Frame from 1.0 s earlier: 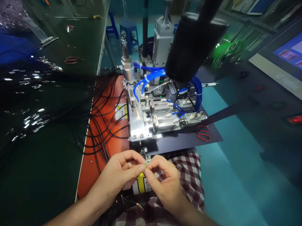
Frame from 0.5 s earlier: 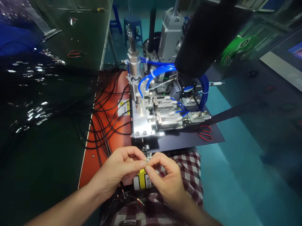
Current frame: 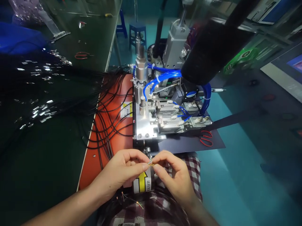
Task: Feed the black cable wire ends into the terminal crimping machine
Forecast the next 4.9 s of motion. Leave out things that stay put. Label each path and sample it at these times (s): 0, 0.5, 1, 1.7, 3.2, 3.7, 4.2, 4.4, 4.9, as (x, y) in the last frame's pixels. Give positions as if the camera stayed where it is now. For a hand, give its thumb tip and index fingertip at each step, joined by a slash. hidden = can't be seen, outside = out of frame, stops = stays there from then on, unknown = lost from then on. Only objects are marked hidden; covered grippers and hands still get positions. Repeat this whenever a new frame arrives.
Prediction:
right hand: (153, 166)/(151, 166) (155, 164)/(153, 163) (157, 165)/(154, 161) (154, 161)/(152, 165) (151, 163)/(151, 168) (151, 166)/(151, 169) (153, 163)/(153, 170) (155, 161)/(155, 167) (154, 160)/(156, 168)

